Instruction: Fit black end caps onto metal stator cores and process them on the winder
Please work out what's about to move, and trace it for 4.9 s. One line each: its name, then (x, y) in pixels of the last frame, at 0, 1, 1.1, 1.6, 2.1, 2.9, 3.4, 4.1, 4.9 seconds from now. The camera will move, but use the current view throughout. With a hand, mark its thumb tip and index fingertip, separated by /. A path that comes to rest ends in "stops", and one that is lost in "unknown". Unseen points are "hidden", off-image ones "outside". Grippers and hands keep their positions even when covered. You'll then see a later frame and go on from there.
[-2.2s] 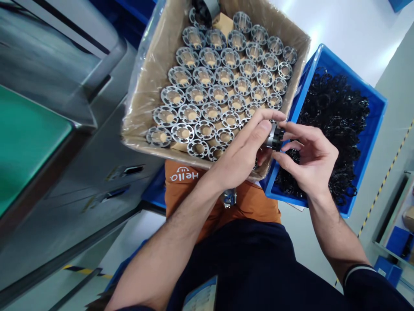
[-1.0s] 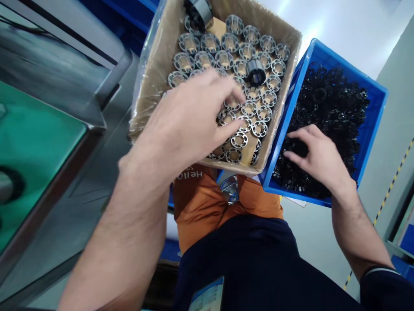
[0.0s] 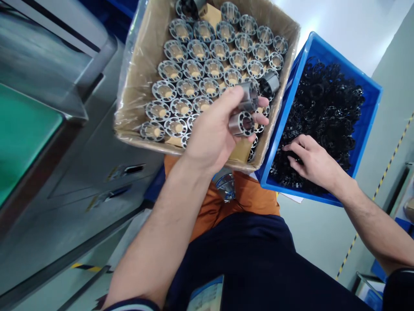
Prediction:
metal stator core: (248, 94) (251, 124) (253, 125) (255, 131) (236, 118) (249, 117) (251, 118) (252, 32) (238, 19)
metal stator core: (241, 124) (248, 145) (249, 146) hidden hidden (246, 141) (248, 140) (222, 74) (242, 120)
black plastic end cap: (290, 154) (261, 127) (262, 128) (263, 134) (242, 112) hidden hidden hidden hidden
black plastic end cap: hidden (275, 123) (276, 124) (278, 131) (287, 109) (261, 119) (260, 121) hidden hidden
left hand: (245, 88)/(254, 99) (246, 112)/(272, 103) (249, 112)/(271, 103) (255, 112)/(276, 109) (219, 73)/(253, 111) (250, 98)/(264, 114) (254, 99)/(265, 111) (256, 64)/outside (224, 65)/(262, 118)
right hand: (291, 157)/(281, 152) (258, 133)/(261, 121) (261, 136)/(262, 123) (262, 142)/(261, 129) (277, 122)/(280, 82) (258, 136)/(261, 103) (260, 136)/(259, 111) (283, 141)/(288, 135) (291, 164)/(285, 141)

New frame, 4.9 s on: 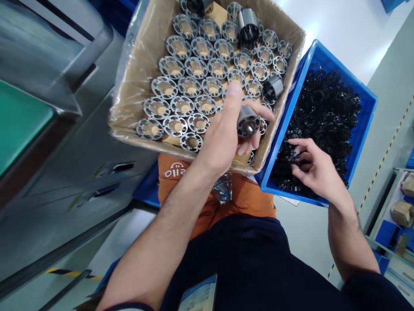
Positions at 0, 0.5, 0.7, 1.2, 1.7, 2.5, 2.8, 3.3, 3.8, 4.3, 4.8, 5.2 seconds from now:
metal stator core: (246, 122) (255, 130) (246, 129) (237, 123) (234, 121) (230, 118) (251, 115) (259, 125) (259, 125) (243, 66) (236, 22) (236, 22)
metal stator core: hidden hidden hidden hidden hidden hidden hidden hidden hidden hidden (206, 132) (204, 80)
metal stator core: hidden hidden hidden hidden hidden hidden hidden hidden hidden hidden (213, 147) (219, 118)
black plastic end cap: (294, 157) (293, 140) (283, 119) (279, 124) (266, 126) (225, 120) (245, 110) (242, 93) (240, 77) (237, 61) hidden hidden
black plastic end cap: hidden (301, 130) (294, 113) (295, 115) (285, 126) (289, 129) (274, 122) (270, 122) (269, 124) hidden hidden hidden
black plastic end cap: hidden hidden hidden hidden hidden (294, 111) (291, 108) (285, 123) (282, 126) (302, 107) (295, 108) (297, 122)
black plastic end cap: hidden hidden hidden hidden hidden hidden hidden hidden hidden hidden (303, 106) (306, 127)
left hand: (234, 66)/(265, 121) (300, 141)/(273, 134) (293, 127)/(271, 129) (264, 108)/(259, 121) unknown
right hand: (290, 167)/(285, 144) (290, 144)/(298, 114) (273, 133)/(282, 98) (277, 143)/(286, 96) (258, 144)/(268, 110) (274, 134)/(284, 117) (277, 134)/(279, 119) (262, 141)/(271, 107) (256, 141)/(267, 108) (293, 116)/(303, 99) (292, 113)/(300, 97) (294, 117)/(292, 101)

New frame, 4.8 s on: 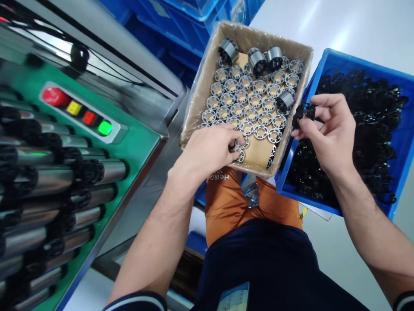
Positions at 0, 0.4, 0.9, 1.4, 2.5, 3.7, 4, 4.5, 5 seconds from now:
metal stator core: (233, 143) (223, 108) (265, 126) (267, 132) (256, 122) (271, 129) (261, 83) (254, 81) (254, 81)
metal stator core: (238, 155) (234, 132) (264, 145) (265, 150) (260, 144) hidden hidden (254, 129) (252, 131)
black plastic end cap: (301, 114) (299, 126) (286, 128) (276, 133) (267, 128) (265, 131) hidden hidden hidden
black plastic end cap: (309, 111) (308, 130) (303, 138) (292, 141) (289, 129) (280, 129) hidden hidden hidden
left hand: (233, 153)/(240, 150) (238, 126)/(235, 112) (254, 96)/(276, 127) (266, 118)/(282, 120) (265, 105)/(273, 115) (283, 122)/(283, 117) (274, 91)/(262, 45) (259, 106)/(260, 116) (246, 105)/(264, 135)
right hand: (297, 119)/(307, 103) (292, 122)/(294, 109) (285, 122)/(283, 114) (279, 127)/(275, 129) (281, 127)/(294, 122) (283, 122)/(279, 118) (306, 133)/(310, 117) (311, 129)/(313, 122) (316, 119)/(320, 115)

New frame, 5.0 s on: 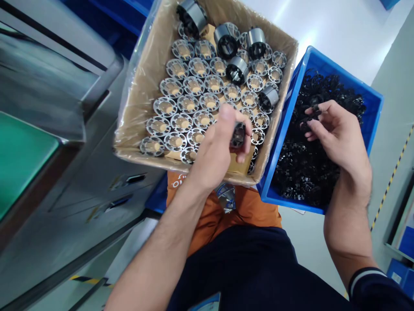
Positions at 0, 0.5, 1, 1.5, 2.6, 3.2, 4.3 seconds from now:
metal stator core: (237, 135) (250, 149) (259, 143) hidden (262, 146) (255, 130) hidden
black plastic end cap: (306, 125) (269, 147) (266, 143) (263, 146) (269, 147) hidden hidden
black plastic end cap: (315, 110) (298, 131) (288, 130) (287, 145) (292, 142) (286, 132) (264, 138)
left hand: (231, 102)/(249, 139) (279, 165)/(267, 150) (254, 121)/(278, 121) unknown
right hand: (301, 122)/(305, 118) (269, 144)/(275, 137) (270, 135)/(266, 137) (264, 142)/(258, 144) (274, 142)/(260, 135) (279, 151)/(280, 123) (254, 159)/(258, 138)

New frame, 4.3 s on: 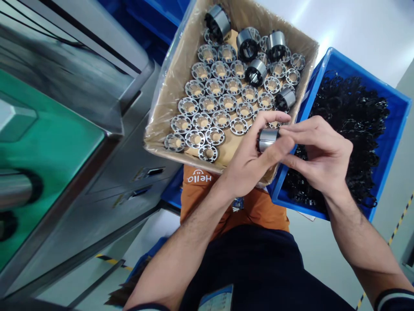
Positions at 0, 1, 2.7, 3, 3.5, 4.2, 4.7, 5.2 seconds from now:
metal stator core: hidden (212, 143) hidden (270, 141) (269, 146) (270, 150) (269, 150) (250, 134)
metal stator core: hidden (214, 155) hidden (264, 164) (262, 166) (265, 169) (264, 169) (255, 157)
black plastic end cap: hidden hidden (281, 144) (278, 142) (276, 148) (280, 150) (277, 151) (260, 139)
black plastic end cap: hidden hidden (299, 149) (298, 148) (299, 155) (302, 153) (299, 155) (309, 138)
right hand: (269, 160)/(274, 139) (295, 156)/(291, 145) (267, 159)/(273, 136) (270, 156)/(275, 136) (268, 168)/(274, 144) (271, 170)/(281, 143) (265, 171)/(274, 145) (286, 148)/(290, 112)

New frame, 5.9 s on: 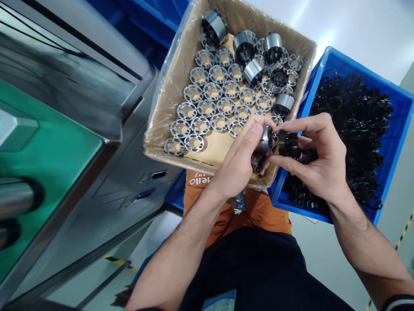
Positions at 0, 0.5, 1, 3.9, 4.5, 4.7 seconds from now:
metal stator core: (264, 139) (265, 141) (265, 145) (279, 163) (265, 141) (272, 143)
metal stator core: (257, 162) (257, 163) (258, 165) hidden (266, 174) (263, 172)
black plastic end cap: hidden hidden hidden (271, 164) (262, 158) (259, 155)
black plastic end cap: (287, 144) (278, 143) (277, 147) (310, 163) (293, 147) (284, 145)
left hand: (263, 121)/(275, 136) (267, 127)/(279, 135) (269, 126)/(285, 134) (321, 183)/(289, 167) (274, 120)/(280, 136) (271, 121)/(282, 138)
right hand: (267, 160)/(277, 131) (267, 161)/(269, 133) (270, 159)/(271, 135) (319, 152)/(281, 132) (281, 148)/(291, 136) (284, 141)/(285, 134)

